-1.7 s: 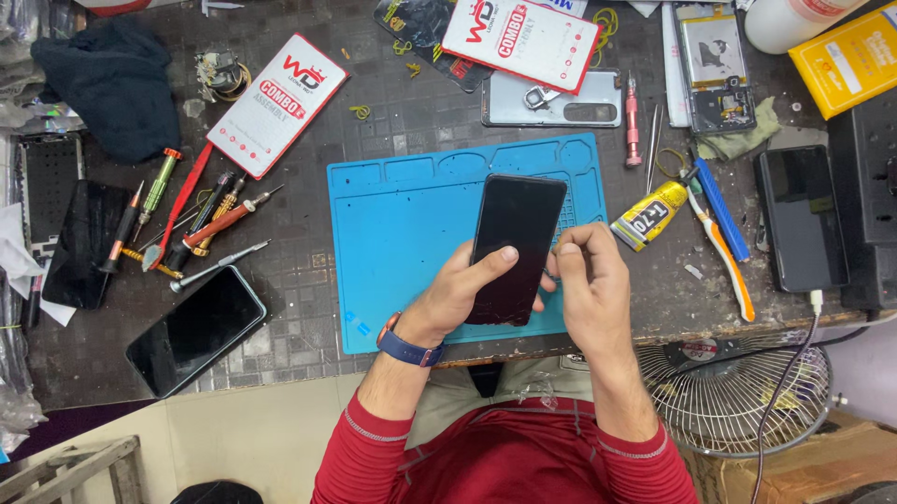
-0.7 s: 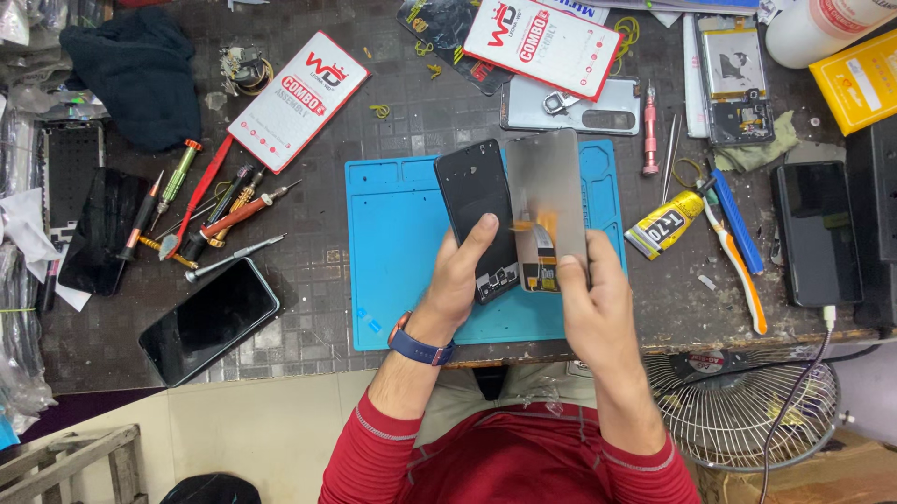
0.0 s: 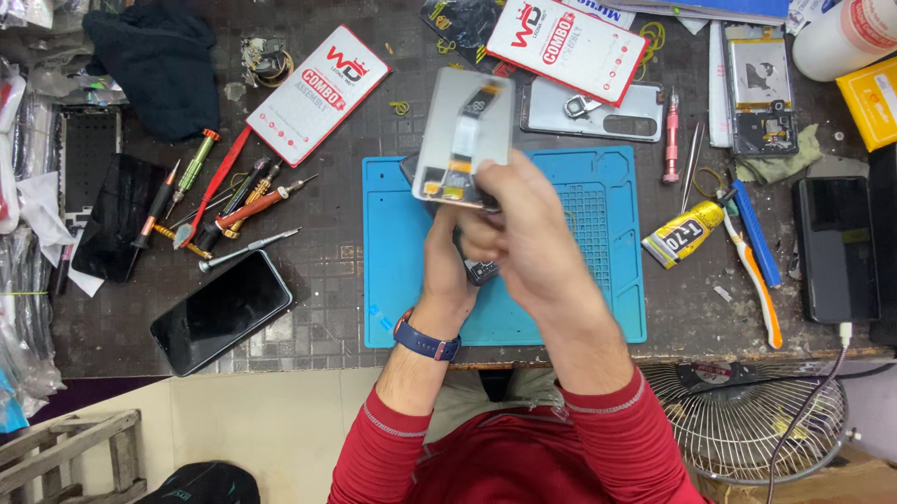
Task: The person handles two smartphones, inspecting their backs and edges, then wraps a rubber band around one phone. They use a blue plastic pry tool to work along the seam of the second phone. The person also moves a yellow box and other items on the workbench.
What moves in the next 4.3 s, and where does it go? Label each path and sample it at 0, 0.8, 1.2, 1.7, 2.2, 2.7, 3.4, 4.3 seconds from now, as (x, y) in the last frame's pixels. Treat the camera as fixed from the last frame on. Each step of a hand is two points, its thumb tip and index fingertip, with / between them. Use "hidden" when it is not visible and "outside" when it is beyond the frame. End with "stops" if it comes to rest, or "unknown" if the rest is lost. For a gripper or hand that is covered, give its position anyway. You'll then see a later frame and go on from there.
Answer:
black phone body: (474, 249) (430, 198) (463, 210) stops
silver-backed display panel with flex cable: (464, 137) (472, 64) (511, 1) stops
black smartphone with charging cable: (838, 249) (838, 249) (838, 249) (844, 242) (829, 240) (815, 248) (888, 274) (852, 256)
orange and white toothbrush: (753, 277) (753, 277) (753, 277) (753, 277) (761, 281) (745, 283) (733, 278) (733, 278)
left hand: (464, 207)/(478, 183) (465, 195)/(492, 183) (468, 200)/(497, 187) (473, 199)/(500, 186) (473, 198)/(499, 185) stops
right hand: (489, 167)/(471, 177) (457, 61)/(449, 76) (560, 114)/(582, 83) (790, 262)/(880, 259) (777, 268)/(861, 268) (771, 274)/(849, 272) (816, 299)/outside (808, 291)/(844, 286)

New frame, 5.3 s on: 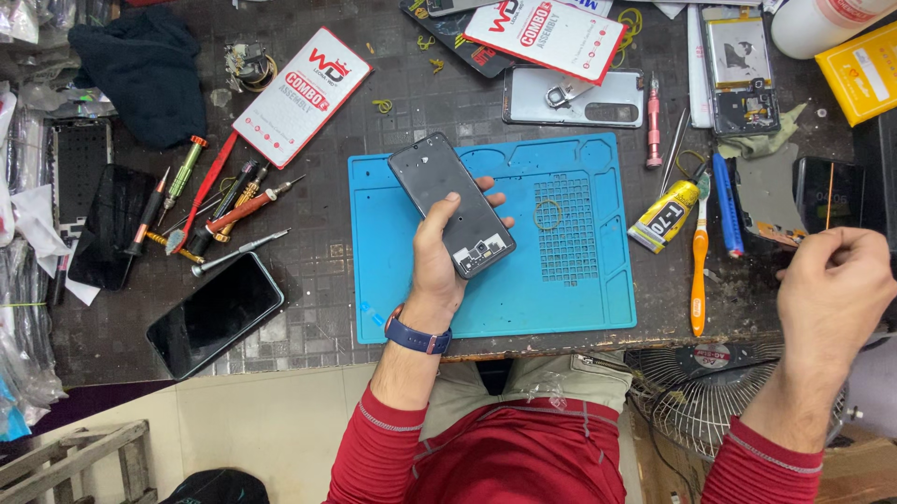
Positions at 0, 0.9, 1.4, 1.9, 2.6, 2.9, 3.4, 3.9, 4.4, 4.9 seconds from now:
black phone body: (451, 204) (451, 206) (447, 209) (451, 214) (466, 216) stops
cracked display panel with grey back: (769, 195) (767, 198) (755, 197) (777, 275) (610, 262) (724, 257) (644, 249) (507, 214) (493, 231) (502, 221)
left hand: (452, 196)/(477, 176) (453, 195)/(481, 178) (449, 199)/(479, 183) (455, 204)/(483, 190) (465, 210)/(501, 195) (464, 209)/(498, 193) (462, 207)/(501, 194) (458, 205)/(502, 195) (442, 200)/(495, 193) (443, 201)/(490, 186)
right hand: (827, 241)/(818, 249) (812, 248)/(824, 218) (747, 265)/(757, 233) (701, 320)/(684, 273) (680, 252)/(612, 214) (764, 240)/(696, 198) (693, 239)/(607, 225) (515, 246)/(528, 207) (511, 242)/(519, 216) (528, 227)/(524, 203)

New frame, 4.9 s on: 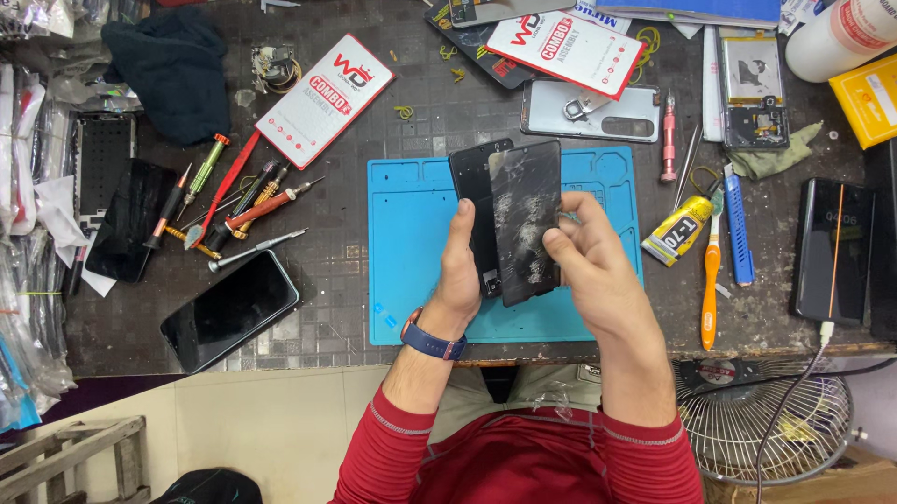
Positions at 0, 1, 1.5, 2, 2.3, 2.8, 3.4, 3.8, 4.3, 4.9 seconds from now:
black phone body: (485, 217) (499, 212) (506, 215) (508, 217) (507, 218) (513, 220) (490, 212) (499, 216) (505, 258) (495, 251)
cracked display panel with grey back: (527, 223) (531, 221) (516, 222) (512, 218) (510, 217) (515, 220) (490, 212) (499, 216) (503, 264) (493, 254)
left hand: (465, 202)/(510, 189) (484, 211)/(515, 193) (479, 209)/(515, 198) (477, 205)/(525, 198) (474, 202)/(526, 194) (484, 209)/(528, 206) (467, 195)/(525, 204) (478, 205)/(526, 202) (512, 262)/(504, 233) (495, 241)/(488, 223)
right hand: (547, 231)/(544, 207) (544, 229)/(537, 207) (534, 231)/(530, 209) (535, 229)/(546, 192) (533, 231)/(547, 189) (529, 233)/(528, 197) (522, 287)/(551, 226) (535, 280)/(551, 247) (563, 294)/(574, 274) (548, 290)/(557, 275)

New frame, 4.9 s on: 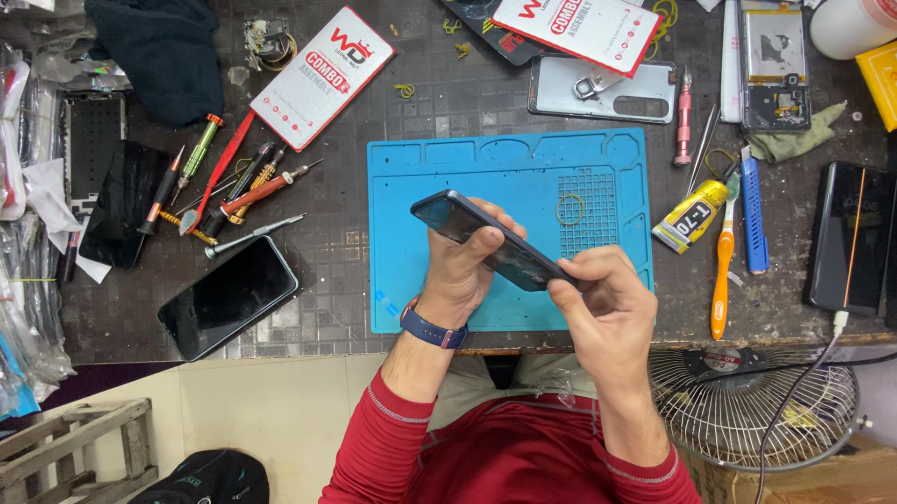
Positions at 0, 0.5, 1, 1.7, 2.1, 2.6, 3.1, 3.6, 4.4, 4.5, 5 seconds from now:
black phone body: (498, 242) (491, 234) (490, 226) (496, 225) (499, 214) (498, 215) (537, 237) (534, 235) (495, 211) (486, 213) (477, 214)
cracked display panel with grey back: (495, 245) (488, 236) (490, 226) (496, 225) (499, 214) (498, 215) (537, 237) (534, 235) (495, 211) (486, 213) (477, 214)
yellow rubber band: (570, 209) (570, 209) (570, 209) (570, 209) (570, 209) (567, 206) (596, 153) (570, 169) (503, 212) (487, 225) (476, 232)
left hand: (498, 232)/(490, 212) (506, 219)/(495, 202) (510, 199)/(504, 191) (457, 185)/(509, 163) (508, 199)/(540, 177) (503, 198)/(539, 198) (547, 231)/(567, 213) (545, 230)/(562, 200) (498, 208)/(529, 185) (473, 206)/(511, 165) (485, 204)/(505, 170)
right hand: (552, 283)/(562, 268) (560, 262)/(556, 256) (549, 255)/(545, 253) (554, 258)/(546, 259) (564, 248)/(551, 248) (561, 225)/(573, 221) (615, 149)/(611, 159) (583, 168)/(576, 179) (488, 321)/(492, 303) (473, 350)/(477, 329) (473, 353)/(480, 342)

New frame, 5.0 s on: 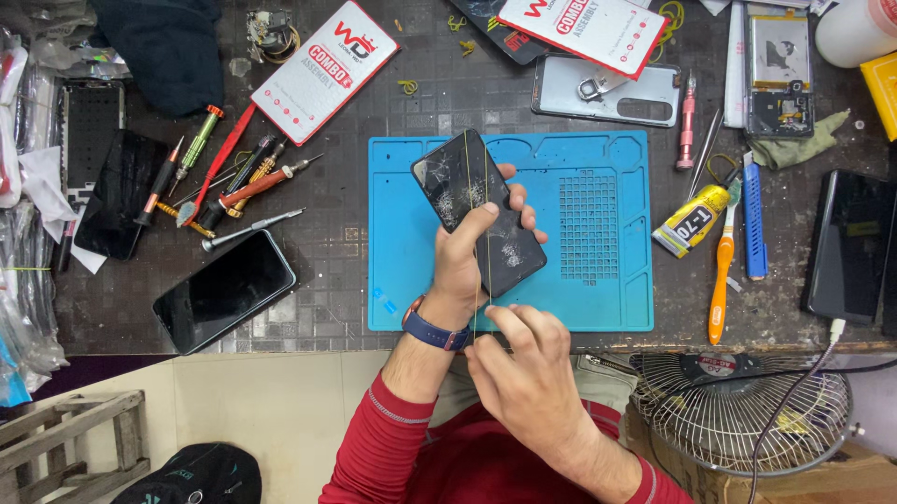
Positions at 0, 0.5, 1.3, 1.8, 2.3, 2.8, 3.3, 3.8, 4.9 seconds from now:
black phone body: (479, 213) (486, 217) (501, 227) (500, 221) (469, 210) (510, 243) (528, 237) (507, 261) (506, 244)
cracked display panel with grey back: (479, 213) (486, 217) hidden hidden hidden hidden (522, 237) (507, 261) (506, 244)
yellow rubber band: (479, 231) (481, 210) (564, 264) (620, 231) (512, 248) (624, 221) hidden hidden (495, 228)
left hand: (489, 203)/(508, 169) (485, 204)/(514, 170) (524, 223)/(536, 195) (523, 211)/(523, 166) (479, 190)/(475, 154) (515, 231)/(549, 182) (492, 203)/(522, 198) (495, 206)/(543, 180) (476, 206)/(536, 206)
right hand: (472, 353)/(481, 342) (504, 297)/(503, 293) (551, 282)/(566, 301) (709, 266)/(695, 286) (503, 319)/(510, 315) (604, 235)/(604, 215) (535, 288)/(544, 244) (583, 259)/(575, 256) (484, 310)/(496, 276)

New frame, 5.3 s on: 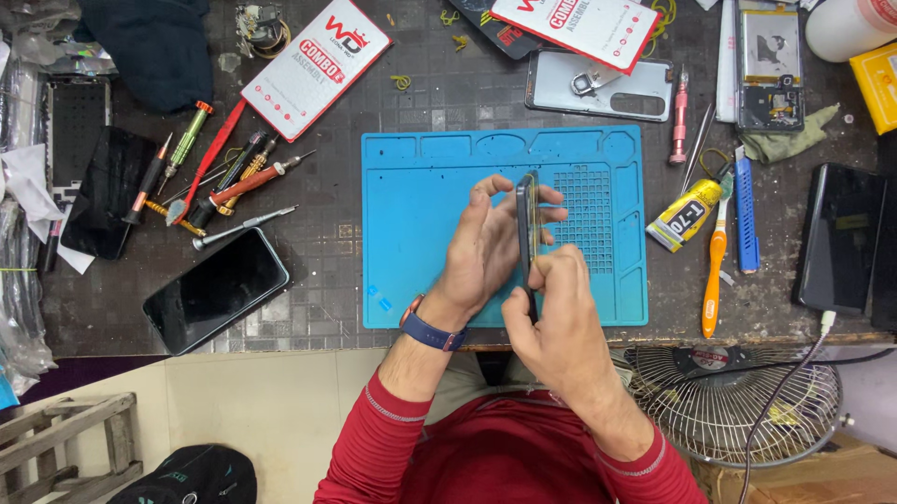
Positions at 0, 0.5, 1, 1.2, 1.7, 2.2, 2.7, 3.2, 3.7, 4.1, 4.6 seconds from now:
black phone body: (528, 248) (525, 278) (503, 246) (507, 235) (512, 263) (494, 237) (476, 228) (469, 226) (467, 220) (477, 221) (481, 218)
cracked display panel with grey back: hidden hidden hidden hidden (512, 263) (494, 237) (476, 228) (469, 226) (467, 220) (477, 221) (481, 218)
yellow rubber band: (534, 231) (493, 221) (521, 254) (520, 245) (508, 263) (512, 262) (500, 253) (492, 246) (487, 225) (496, 227) (501, 225)
left hand: (486, 195)/(520, 180) (521, 224)/(550, 190) (495, 195)/(502, 159) (502, 208)/(503, 161) (515, 236)/(529, 188) (496, 208)/(487, 165) (464, 198)/(466, 170) (454, 196)/(455, 173) (447, 199)/(454, 172) (464, 202)/(466, 177) (473, 206)/(470, 177)
right hand: (522, 296)/(537, 280) (571, 283)/(585, 284) (521, 319)/(544, 323) (512, 298)/(526, 296) (548, 289)/(564, 279) (504, 330)/(515, 310) (487, 357)/(491, 313) (489, 342)/(487, 300) (501, 320)/(509, 303) (522, 275)/(534, 267) (532, 271)/(540, 270)

